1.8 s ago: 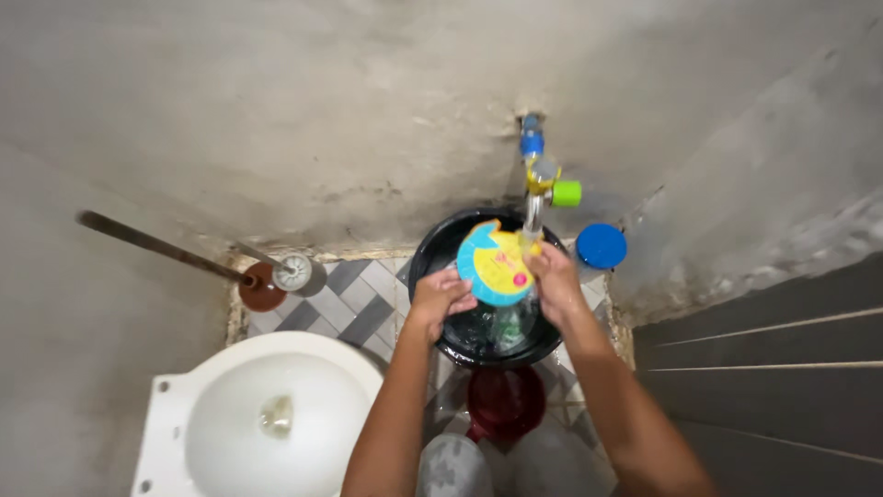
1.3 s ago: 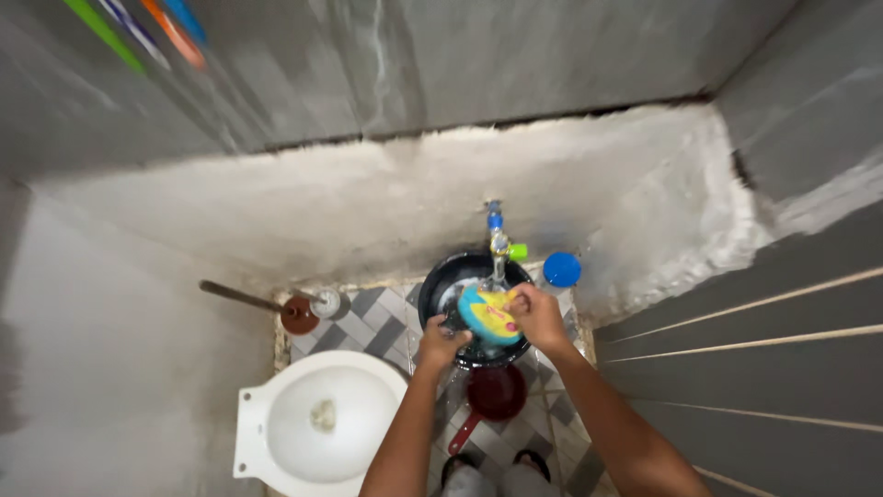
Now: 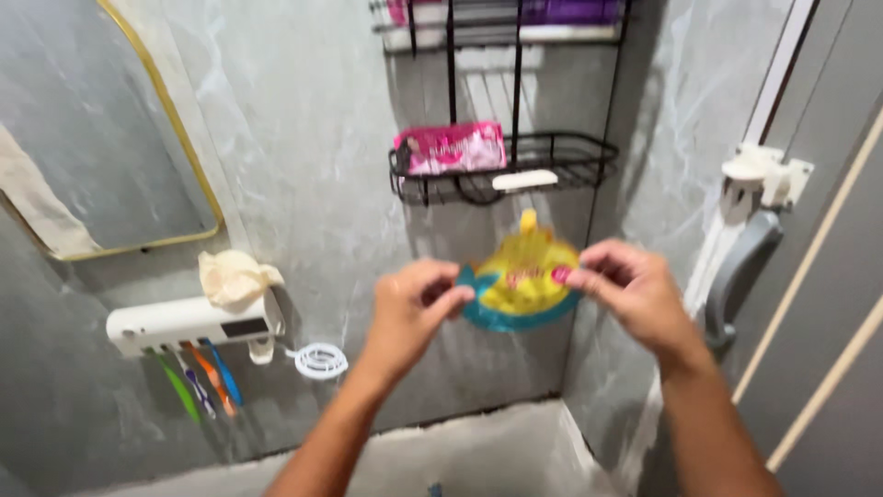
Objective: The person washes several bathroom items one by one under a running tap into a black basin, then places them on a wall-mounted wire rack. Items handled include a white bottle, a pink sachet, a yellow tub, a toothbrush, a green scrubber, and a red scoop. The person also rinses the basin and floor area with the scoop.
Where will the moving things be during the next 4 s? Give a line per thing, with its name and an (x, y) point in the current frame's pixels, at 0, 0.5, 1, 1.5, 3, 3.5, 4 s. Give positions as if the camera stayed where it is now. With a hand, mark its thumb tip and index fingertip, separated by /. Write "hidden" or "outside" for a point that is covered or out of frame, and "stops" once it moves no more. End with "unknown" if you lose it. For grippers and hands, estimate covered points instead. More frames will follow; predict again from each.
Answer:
yellow and teal spouted pouch: (520, 280) outside outside (560, 11) outside outside outside
left hand: (467, 295)/(460, 282) outside unknown
right hand: (572, 277)/(573, 269) outside outside outside outside outside unknown

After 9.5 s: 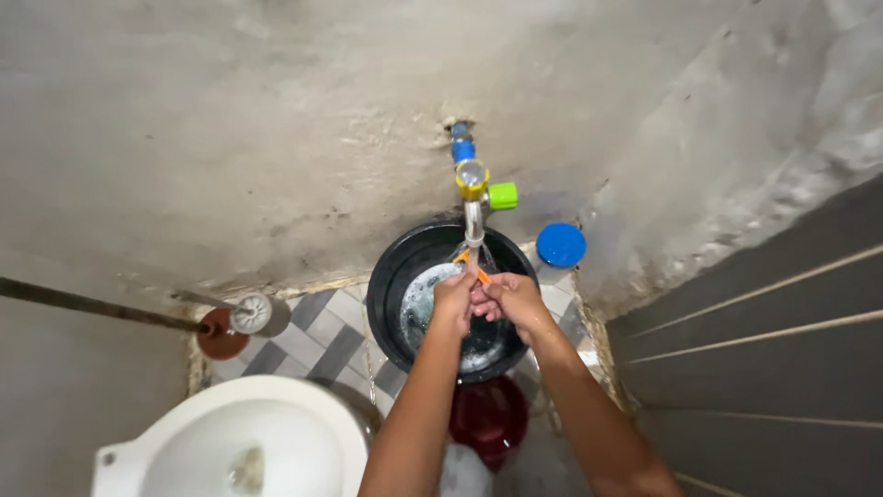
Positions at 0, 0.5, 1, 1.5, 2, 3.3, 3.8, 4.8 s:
orange and yellow disposable razor: (475, 269) (638, 205) (701, 111) hidden hidden hidden hidden hidden
left hand: (474, 271)/(481, 275) (483, 310)/(479, 312) (604, 231)/(596, 221) unknown
right hand: (488, 287)/(480, 286) (644, 255)/(651, 227) (808, 142)/(787, 133) unknown

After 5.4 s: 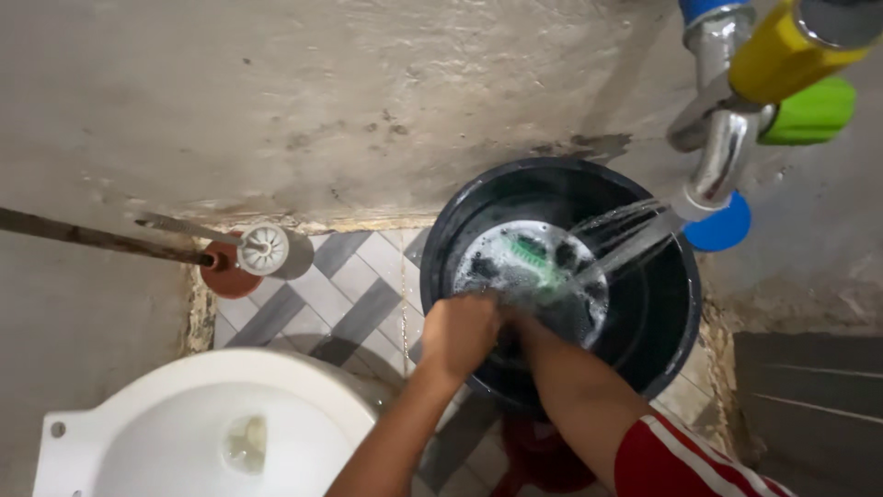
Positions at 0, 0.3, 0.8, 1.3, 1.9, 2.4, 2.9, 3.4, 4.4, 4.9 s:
red and green Colgate sachet: hidden hidden (550, 280) (604, 273) (572, 229) (565, 248) (596, 239) (620, 242) hidden hidden
left hand: (496, 314)/(485, 314) (500, 315)/(491, 312) (485, 301)/(482, 268) (594, 273)/(591, 263) (562, 267)/(565, 249) (583, 253)/(576, 236) (582, 261)/(584, 243) (584, 256)/(575, 244) unknown
right hand: (491, 333)/(495, 326) (494, 337)/(497, 328) (532, 262)/(526, 255) (605, 237)/(615, 225) (610, 236)/(630, 226) (593, 272)/(606, 259) (628, 254)/(637, 228) (641, 256)/(645, 238) unknown

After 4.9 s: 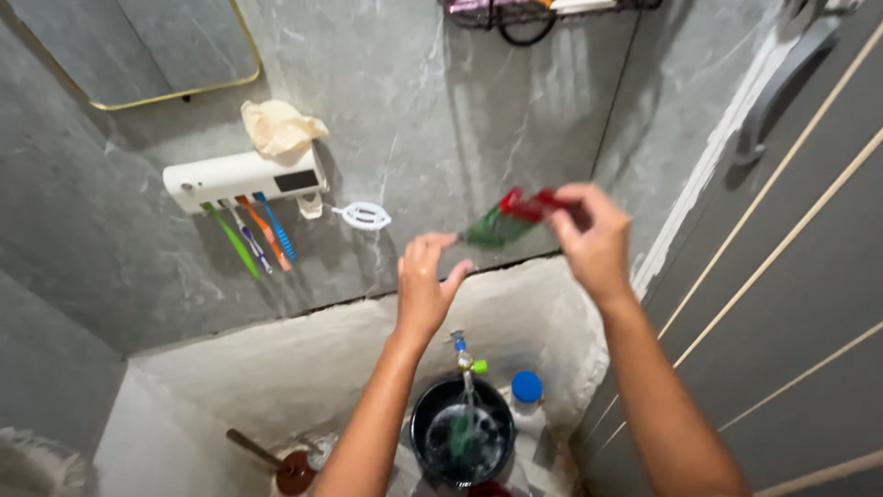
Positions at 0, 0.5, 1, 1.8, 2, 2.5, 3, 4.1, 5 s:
red and green Colgate sachet: (508, 218) outside hidden hidden hidden hidden hidden hidden hidden
green scrub brush: (459, 433) (459, 433) (459, 433) (459, 433) (459, 433) (459, 433) (459, 433) (462, 442) (467, 409)
left hand: (468, 266)/(452, 238) (494, 103)/(478, 55) (485, 94)/(474, 70) (444, 181)/(446, 170) (435, 263)/(441, 253) (427, 413)/(426, 423) (450, 453)/(446, 451) (448, 458)/(445, 457) (467, 412)/(468, 407)
right hand: (554, 212)/(558, 201) outside outside (542, 106)/(568, 79) (524, 226)/(544, 206) (498, 413)/(493, 404) (480, 457)/(468, 442) (477, 450)/(478, 439) (466, 409)/(474, 398)

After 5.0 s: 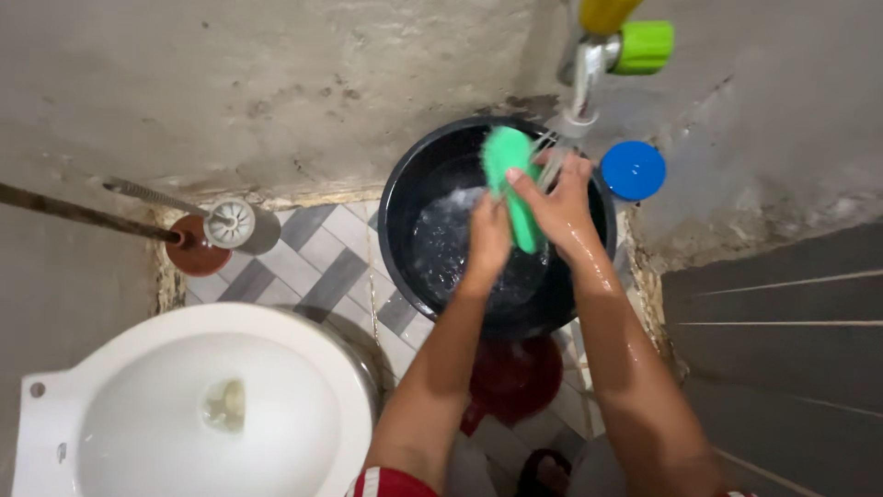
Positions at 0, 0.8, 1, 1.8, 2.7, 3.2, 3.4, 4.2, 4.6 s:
green scrub brush: (512, 186) (669, 142) (677, 138) (648, 162) stops
red plastic water scoop: (515, 374) (515, 374) (515, 374) (515, 374) (515, 374) (556, 356) (687, 326) (494, 181) (500, 200)
left hand: (502, 194)/(506, 184) (562, 228)/(570, 213) (569, 221)/(575, 207) (556, 232)/(562, 220) (517, 275)/(514, 273) (532, 267)/(530, 261) (570, 254)/(558, 258) (450, 210)/(436, 166) (471, 222)/(447, 215)
right hand: (509, 186)/(533, 164) (670, 152)/(670, 166) (655, 170)/(666, 165) (614, 192)/(622, 176) (515, 358)/(516, 356) (593, 332)/(591, 309) (738, 287)/(711, 263) (500, 224)/(570, 174) (501, 265)/(508, 261)

